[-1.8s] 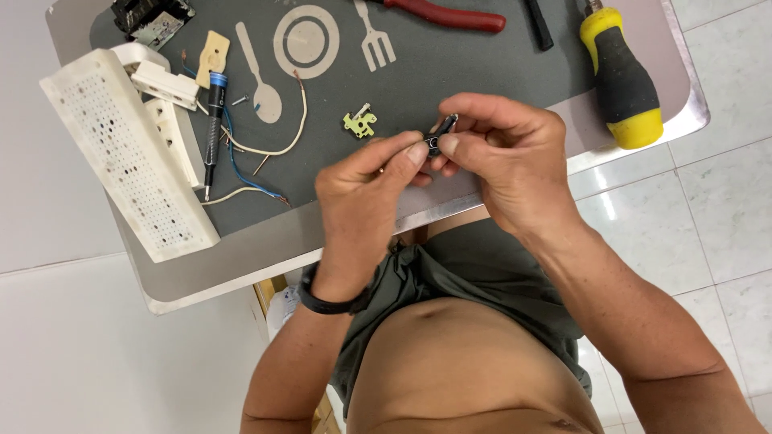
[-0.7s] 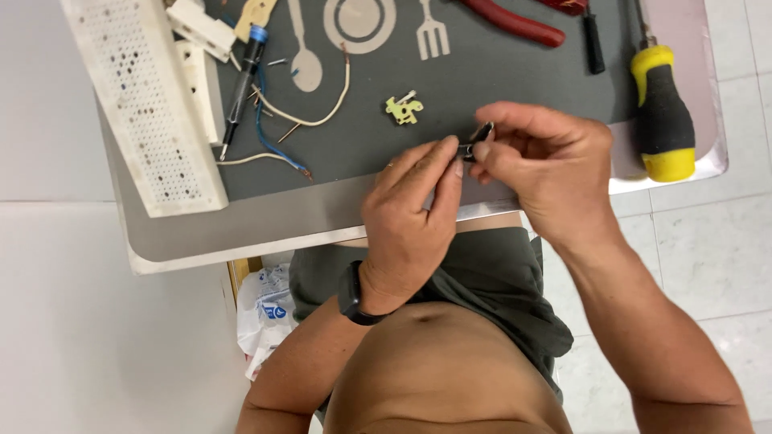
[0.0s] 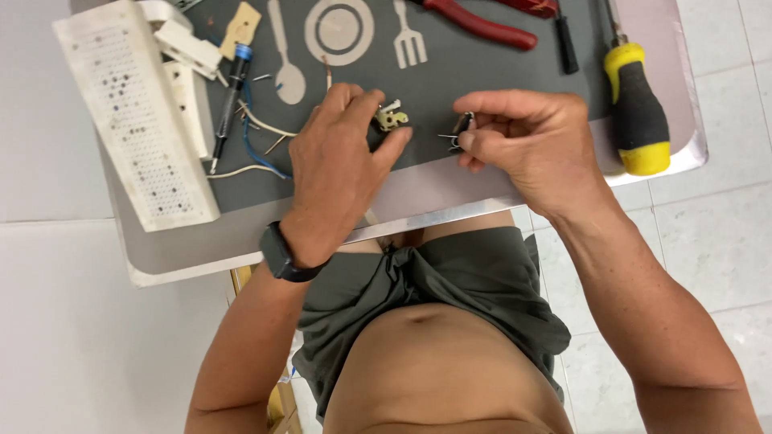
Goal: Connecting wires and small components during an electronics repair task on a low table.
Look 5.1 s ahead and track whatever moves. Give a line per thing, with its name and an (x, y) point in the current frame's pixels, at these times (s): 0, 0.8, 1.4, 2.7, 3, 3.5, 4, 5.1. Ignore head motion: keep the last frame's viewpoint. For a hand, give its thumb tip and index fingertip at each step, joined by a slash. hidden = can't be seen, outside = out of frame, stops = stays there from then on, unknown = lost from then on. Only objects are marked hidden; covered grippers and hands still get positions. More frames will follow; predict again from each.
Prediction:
black switch lever with wire spring: (462, 129) (447, 118) (443, 123) (457, 118) (452, 121) (449, 129) (450, 126) (462, 125)
brass and white switch mechanism: (390, 118) (402, 122) (409, 124) (430, 134) (423, 132) (430, 132) (432, 129) (440, 129)
left hand: (399, 132)/(376, 99) (409, 149)/(398, 91) (411, 151)/(401, 91) (439, 159)/(414, 121) (431, 156)/(402, 117) (430, 158)/(415, 109) (421, 148)/(423, 97) (440, 155)/(437, 109)
right hand: (467, 142)/(461, 109) (451, 133)/(446, 98) (449, 135)/(443, 96) (460, 135)/(464, 99) (456, 136)/(460, 100) (454, 145)/(454, 109) (454, 145)/(453, 108) (458, 152)/(459, 115)

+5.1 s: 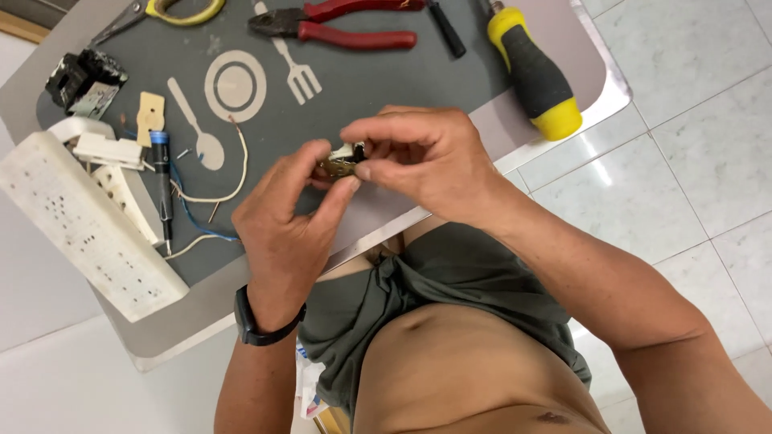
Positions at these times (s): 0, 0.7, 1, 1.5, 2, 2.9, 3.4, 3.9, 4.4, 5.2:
black switch lever with wire spring: (358, 152) (375, 137) (422, 127) (378, 128) (366, 119) (276, 152) (246, 141) (256, 157) (252, 158) (239, 206)
brass and white switch mechanism: (340, 162) (330, 134) (362, 131) (354, 143) (335, 140) (270, 160) (249, 154) (244, 172) (243, 174) (262, 199)
left hand: (351, 184)/(326, 146) (331, 140)/(328, 125) (347, 149)/(342, 121) (349, 151)/(343, 122) (336, 163)/(326, 125) (282, 175)/(286, 174) (252, 171)/(265, 159) (264, 190)/(248, 164) (259, 189)/(244, 165) (271, 212)/(267, 209)
right hand: (366, 176)/(349, 145) (384, 155)/(371, 127) (380, 158)/(377, 138) (377, 148)/(369, 138) (363, 137)/(356, 126) (278, 144)/(274, 144) (238, 118)/(245, 136) (259, 139)/(253, 148) (259, 140)/(245, 150) (218, 197)/(238, 204)

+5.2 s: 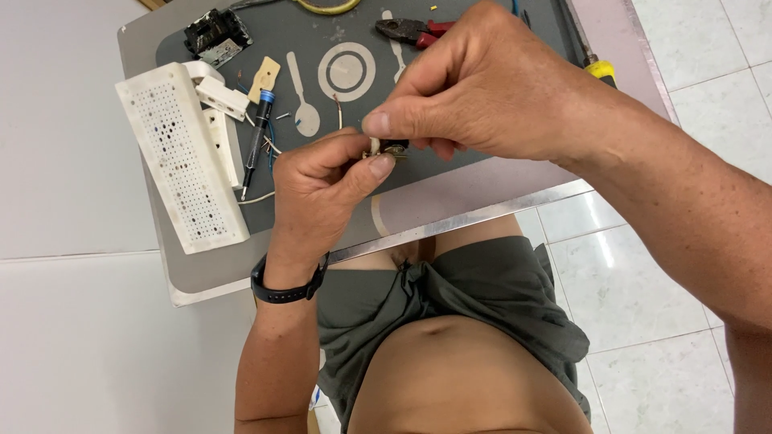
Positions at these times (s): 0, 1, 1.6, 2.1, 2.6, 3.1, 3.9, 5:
black switch lever with wire spring: (391, 142) (390, 127) (409, 149) (393, 131) (386, 130) (404, 144) (419, 144) (437, 141)
brass and white switch mechanism: (385, 152) (379, 141) (402, 161) (403, 152) (400, 150) (413, 170) (422, 170) (435, 156)
left hand: (389, 165)/(384, 162) (389, 159)/(385, 154) (405, 176)/(403, 175) (394, 158)/(373, 179) (388, 158)/(379, 179) (395, 170)/(404, 181) (406, 163)/(426, 177) (445, 171)/(435, 113)
right hand: (378, 129)/(390, 140) (408, 115)/(398, 116) (373, 153)/(394, 157) (419, 109)/(413, 112) (429, 144)/(415, 132) (431, 157)/(428, 144) (434, 157)/(423, 135) (461, 167)/(460, 141)

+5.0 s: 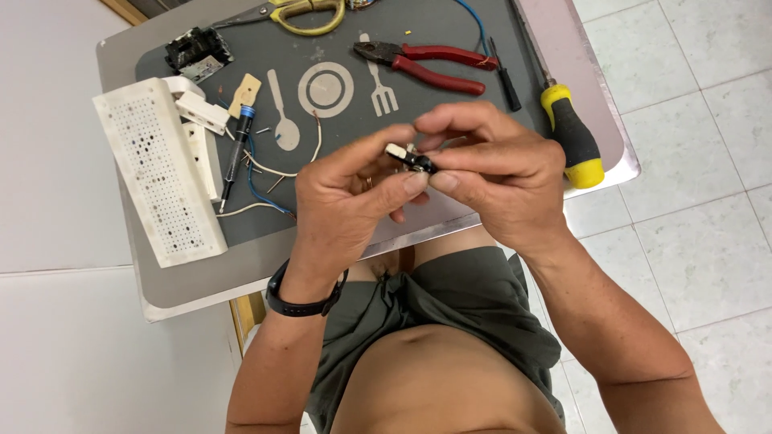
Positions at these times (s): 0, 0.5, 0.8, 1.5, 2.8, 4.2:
black switch lever with wire spring: (411, 158) (385, 155) (397, 179) (391, 179) (420, 173) (406, 180)
brass and white switch mechanism: (410, 171) (396, 181) (404, 207) (399, 202) (424, 202) (403, 202)
left hand: (419, 185)/(409, 132) (381, 169)/(389, 152) (388, 191)/(411, 177) (376, 188)/(398, 174) (417, 189)/(427, 171) (402, 205)/(414, 192)
right hand: (435, 181)/(432, 157) (551, 348)/(539, 339) (596, 400)/(586, 400) (432, 201)/(420, 193) (444, 199)/(441, 182) (431, 207)/(426, 193)

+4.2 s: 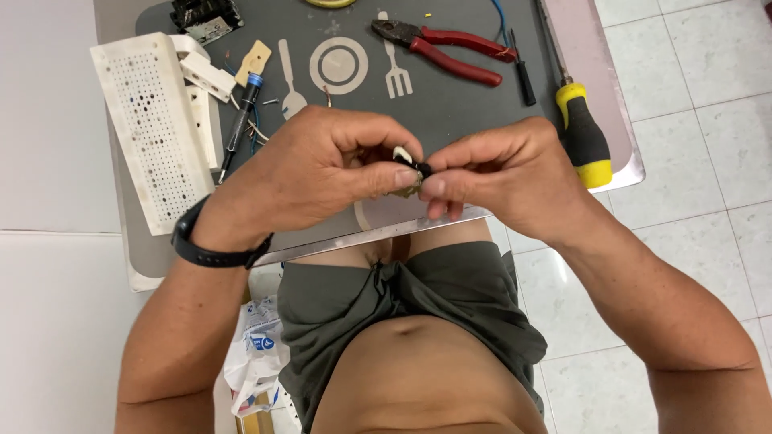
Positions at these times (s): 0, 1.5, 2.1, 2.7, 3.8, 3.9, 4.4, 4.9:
black switch lever with wire spring: (413, 163) (415, 118) (411, 113) (419, 114) (426, 105) (431, 105) (432, 117) (439, 110)
brass and white switch mechanism: (409, 184) (410, 137) (408, 131) (416, 132) (424, 124) (422, 123) (422, 134) (412, 121)
left hand: (408, 187)/(421, 175) (401, 130)/(425, 96) (396, 127)/(418, 85) (406, 126)/(420, 83) (419, 142)/(420, 115) (418, 144)/(423, 109) (417, 153)/(426, 98) (408, 139)/(408, 90)
right hand: (434, 192)/(431, 178) (449, 138)/(431, 129) (425, 151)/(425, 123) (449, 133)/(437, 118) (446, 121)/(436, 106) (448, 116)/(436, 93) (449, 128)/(431, 109) (456, 113)/(433, 93)

